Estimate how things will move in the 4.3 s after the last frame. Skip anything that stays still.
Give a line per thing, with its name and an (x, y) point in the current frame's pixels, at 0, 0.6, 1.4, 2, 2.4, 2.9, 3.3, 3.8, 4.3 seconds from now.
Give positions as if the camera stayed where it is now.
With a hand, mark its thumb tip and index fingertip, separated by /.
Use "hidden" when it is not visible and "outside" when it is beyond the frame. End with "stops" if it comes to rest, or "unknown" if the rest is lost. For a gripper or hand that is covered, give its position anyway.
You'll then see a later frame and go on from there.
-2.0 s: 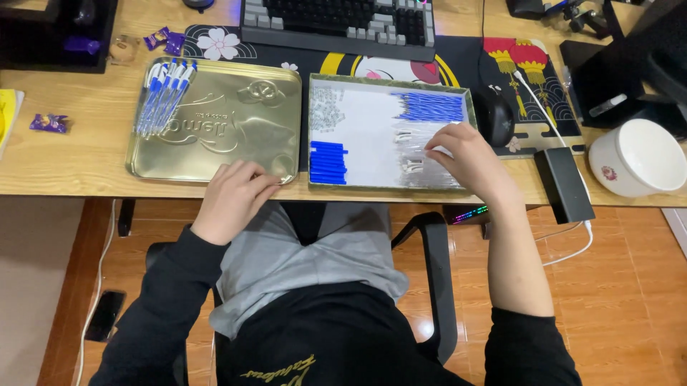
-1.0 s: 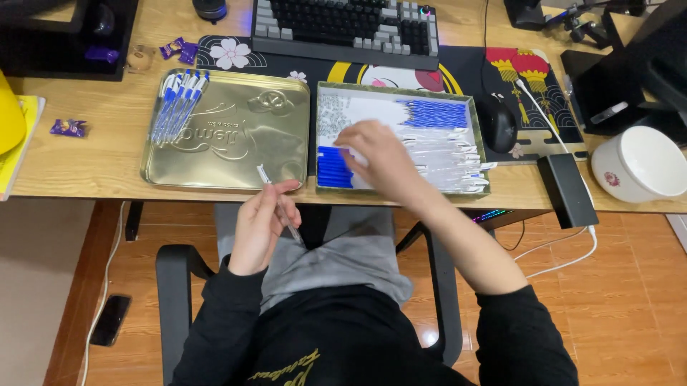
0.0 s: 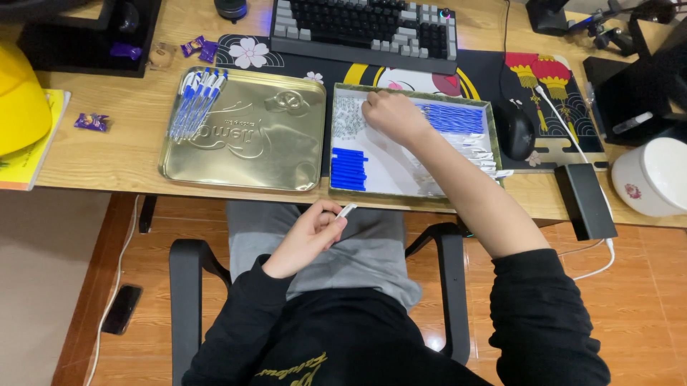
clear pen barrel with white clip: (335, 220) (337, 215) (353, 208) stops
thin blue ink refill: hidden hidden hidden hidden hidden hidden (446, 140) (429, 167) (407, 174)
small metal spring: hidden (379, 113) (381, 198) hidden hidden hidden hidden hidden hidden
left hand: (341, 222)/(343, 214) (344, 219)/(349, 204) (367, 210)/(366, 200) (363, 208)/(362, 198) (361, 212)/(361, 201) (359, 213)/(360, 204) (362, 212)/(364, 201) (365, 207)/(367, 195) (368, 207)/(371, 194)
right hand: (376, 113)/(374, 112) (381, 113)/(382, 107) (383, 196)/(382, 190) (391, 176)/(386, 167) (444, 122)/(444, 120) (446, 112)/(446, 110) (464, 118)/(456, 109) (409, 178)/(405, 171) (387, 190)/(388, 180)

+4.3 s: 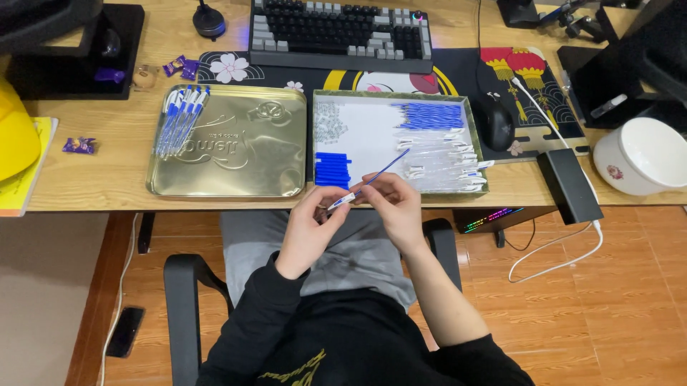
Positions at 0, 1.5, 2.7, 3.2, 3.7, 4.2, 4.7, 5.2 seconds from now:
clear pen barrel with white clip: (332, 207) (317, 199) (333, 199) (326, 202) (327, 206) (335, 206) (335, 208) (337, 196)
blue pen plunger tube: (332, 154) (330, 156) (364, 183) (359, 187) (359, 191) (361, 195) (350, 201) hidden
left hand: (347, 206)/(349, 193) (328, 197)/(331, 187) (344, 196)/(342, 188) (340, 199)/(338, 190) (340, 202)/(339, 194) (347, 204)/(346, 196) (349, 206)/(348, 198) (337, 200)/(337, 192)
right hand: (365, 188)/(365, 178) (337, 153)/(334, 149) (353, 188)/(356, 180) (344, 194)/(345, 186) (343, 198)/(344, 190) (377, 188)/(373, 183) (359, 197)/(358, 196) (361, 196)/(358, 183)

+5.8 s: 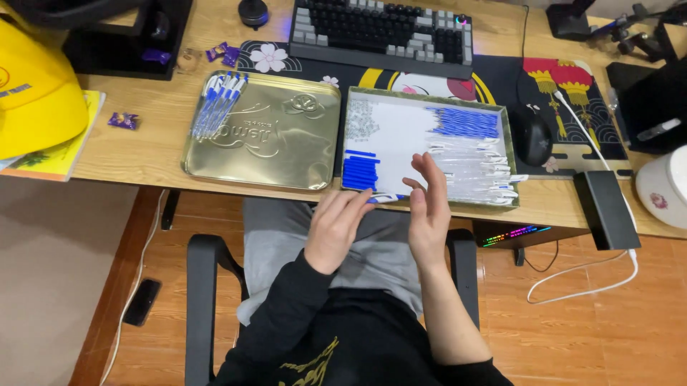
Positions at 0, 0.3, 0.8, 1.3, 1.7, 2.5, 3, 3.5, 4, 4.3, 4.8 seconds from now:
clear pen barrel with white clip: (374, 199) (375, 204) (378, 206) (378, 205) (380, 206) (253, 103) (243, 90) (247, 87) (235, 107) stops
clear pen barrel with white clip: hidden hidden hidden hidden hidden hidden hidden (477, 156) (467, 144) (361, 220) (338, 224)
left hand: (372, 203)/(373, 190) (378, 205)/(381, 193) (382, 209)/(381, 196) (381, 208)/(381, 186) (386, 210)/(385, 193) (250, 109)/(253, 107) (250, 95)/(242, 102) (271, 107)/(266, 100) (340, 133)/(339, 131) (382, 191)/(393, 215) (340, 215)/(354, 224)
right hand: (419, 188)/(427, 155) (409, 195)/(417, 144) (429, 201)/(436, 145) (442, 200)/(442, 145) (428, 199)/(432, 142) (503, 181)/(500, 150) (461, 150)/(457, 146) (460, 161)/(460, 156) (457, 145)/(453, 136) (368, 215)/(360, 210) (388, 146)/(383, 142)

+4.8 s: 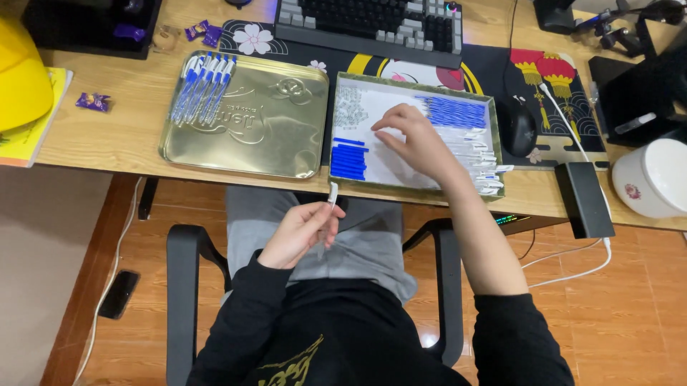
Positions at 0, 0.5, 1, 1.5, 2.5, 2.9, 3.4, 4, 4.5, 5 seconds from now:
clear pen barrel with white clip: (327, 214) (339, 216) (344, 217) (348, 219) (356, 179) (357, 180) (356, 179) stops
left hand: (329, 205)/(344, 214) (340, 214)/(351, 219) (345, 216)/(355, 221) (351, 219)/(357, 223) (362, 182)/(362, 171) (364, 185)/(363, 174) (363, 183)/(361, 172) (362, 185)/(360, 169) stops
right hand: (379, 135)/(374, 131) (357, 130)/(354, 127) (366, 136)/(369, 135) (378, 139)/(379, 139) (392, 165)/(393, 163) (387, 167)/(387, 164) (380, 170)/(382, 167) (379, 172)/(379, 168) (378, 174)/(377, 168) (395, 154)/(390, 147)

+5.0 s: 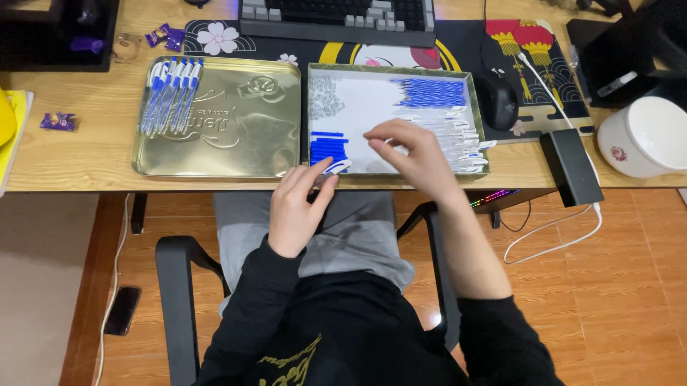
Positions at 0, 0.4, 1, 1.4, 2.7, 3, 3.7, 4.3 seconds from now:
thin blue ink refill: hidden hidden hidden (412, 77) (383, 125) (379, 134) (350, 150) hidden
left hand: (335, 179)/(333, 160) (337, 178)/(335, 161) (330, 178)/(320, 149) (331, 178)/(313, 149) (324, 176)/(313, 151) (327, 179)/(316, 151) (323, 177)/(311, 151) (320, 178)/(308, 152)
right hand: (370, 143)/(365, 136) (440, 92)/(441, 102) (438, 82)/(441, 84) (424, 93)/(408, 89) (390, 119)/(395, 101) (386, 127)/(392, 113) (342, 160)/(340, 146) (323, 136)/(319, 133)

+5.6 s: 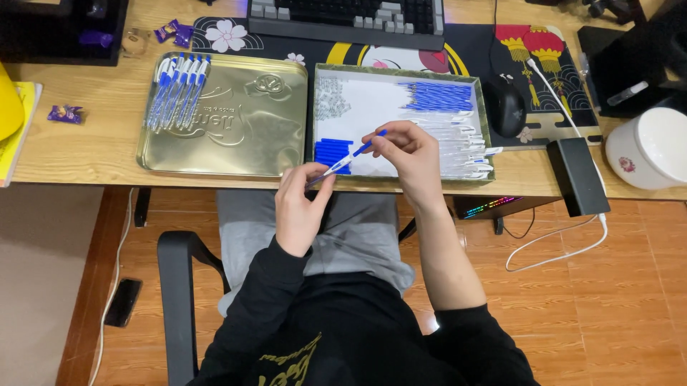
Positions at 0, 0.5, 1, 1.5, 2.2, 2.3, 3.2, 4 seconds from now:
blue pen plunger tube: (370, 143) (361, 147) (358, 151) (353, 153) (347, 159) (347, 159) hidden hidden
right hand: (372, 139)/(376, 130) (359, 147)/(363, 138) (349, 153)/(354, 143) (359, 146)/(356, 144) (345, 153)/(345, 154) (346, 153)/(345, 156) (360, 166)/(347, 157) (373, 164)/(354, 154)

